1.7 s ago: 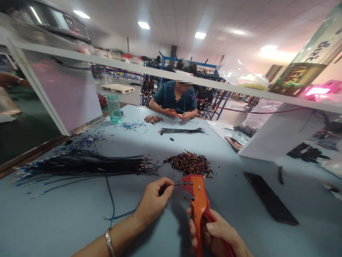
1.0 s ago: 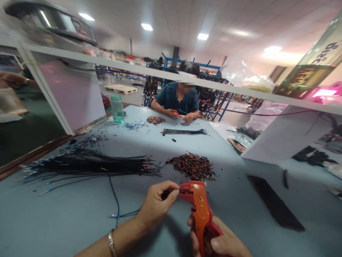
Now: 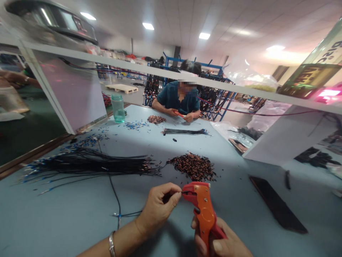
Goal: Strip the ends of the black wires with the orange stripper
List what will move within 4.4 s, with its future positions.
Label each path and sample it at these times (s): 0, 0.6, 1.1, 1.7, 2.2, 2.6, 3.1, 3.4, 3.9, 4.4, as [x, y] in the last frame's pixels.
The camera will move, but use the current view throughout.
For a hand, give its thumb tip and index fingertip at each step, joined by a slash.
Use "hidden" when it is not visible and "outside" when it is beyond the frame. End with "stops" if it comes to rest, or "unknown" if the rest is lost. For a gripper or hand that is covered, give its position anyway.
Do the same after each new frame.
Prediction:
orange wire stripper: [205, 213] [205, 214] [205, 211] [205, 208] [210, 202] [214, 207] [187, 219] [189, 217] [189, 215] [190, 214]
black wire with blue tip: [146, 209] [146, 210] [146, 210] [146, 210] [143, 209] [146, 212] [146, 216] stops
left hand: [180, 193]/[182, 199] [181, 193]/[183, 199] [181, 194]/[183, 200] [181, 192]/[182, 199] [177, 187]/[176, 193] [181, 192]/[180, 198] [186, 208]/[185, 207] [193, 208]/[189, 211] [196, 214]/[192, 216] [197, 214]/[194, 217]
right hand: [215, 248]/[194, 226] [213, 250]/[197, 234] unknown

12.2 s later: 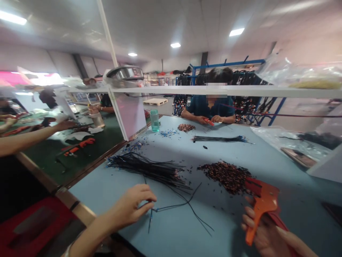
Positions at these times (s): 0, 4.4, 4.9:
orange wire stripper: hidden [263, 206] [253, 209]
black wire with blue tip: hidden [177, 184] [188, 191]
left hand: [152, 200]/[155, 202] [166, 170]/[168, 174] [203, 186]/[209, 187]

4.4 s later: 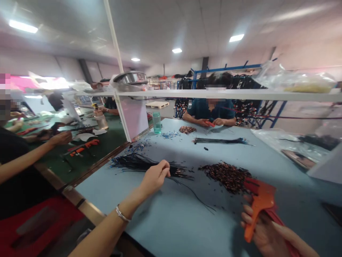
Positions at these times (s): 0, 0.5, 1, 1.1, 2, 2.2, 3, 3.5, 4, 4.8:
orange wire stripper: [262, 203] [253, 207] [247, 202] [244, 202] [227, 212] [212, 218] [247, 211] [244, 206] [236, 206] [236, 211]
black wire with blue tip: [179, 182] [190, 190] [185, 184] [188, 185] [191, 188] [191, 187] [190, 184] [193, 184] [195, 184] [197, 188]
left hand: [168, 169]/[171, 172] [204, 185]/[210, 186] [202, 180]/[206, 183] [203, 181]/[206, 183] [211, 183]/[207, 187] [212, 183]/[206, 187] [206, 175]/[205, 182] [208, 182]/[207, 185] [210, 184]/[208, 188] [211, 190]/[211, 194]
right hand: [269, 223]/[258, 207] [253, 219]/[241, 207] [264, 231]/[238, 203] [261, 233]/[235, 205] [236, 233]/[227, 202] [233, 229]/[221, 204] [240, 229]/[235, 206] [257, 233]/[233, 206] [248, 235]/[228, 210] [249, 241]/[225, 213]

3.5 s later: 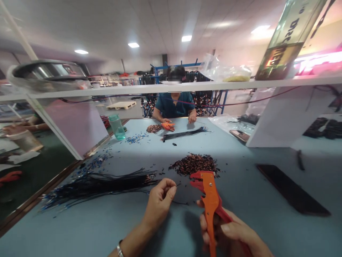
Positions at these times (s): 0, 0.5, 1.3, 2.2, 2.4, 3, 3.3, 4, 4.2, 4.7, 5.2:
orange wire stripper: [211, 202] [205, 204] [205, 211] [207, 213] [207, 213] [208, 213] [207, 210] [208, 200] [221, 194] [191, 218] [191, 211]
black wire with blue tip: [162, 195] [164, 195] [166, 199] [168, 201] [167, 201] [168, 200] [167, 199] [165, 195] [164, 194] [167, 200] [169, 201]
left hand: [177, 187]/[177, 191] [179, 189]/[178, 194] [181, 195]/[181, 200] [181, 197]/[183, 205] [180, 197]/[183, 205] [180, 197]/[183, 204] [181, 195]/[183, 202] [180, 189]/[179, 194] [177, 186]/[176, 190] [187, 200]/[185, 200] [196, 205]/[190, 208]
right hand: [224, 230]/[202, 206] [218, 235]/[198, 211] [219, 243]/[196, 216] unknown

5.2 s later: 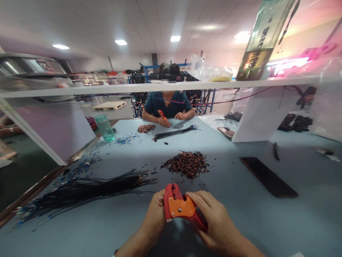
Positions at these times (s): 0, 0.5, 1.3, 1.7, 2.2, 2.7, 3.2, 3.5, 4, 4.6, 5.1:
orange wire stripper: [183, 207] [184, 202] [185, 201] [195, 190] [198, 196] [195, 200] [196, 203] [197, 203] stops
black wire with blue tip: [160, 200] [162, 199] [163, 200] [164, 198] [157, 193] [159, 195] [160, 196] stops
left hand: [187, 201]/[181, 204] [189, 203]/[187, 203] [186, 197]/[178, 206] [181, 193]/[179, 199] [170, 186]/[170, 191] [173, 188]/[173, 194] [174, 190]/[173, 198] [174, 190]/[174, 197] stops
right hand: [196, 218]/[186, 196] [193, 215]/[184, 195] [198, 219]/[187, 204] [196, 207]/[190, 198] [206, 214]/[191, 204] [206, 225]/[190, 213] [206, 228]/[191, 216] [205, 227]/[191, 217] [207, 228]/[192, 218] [207, 230]/[192, 220] [206, 229]/[194, 220]

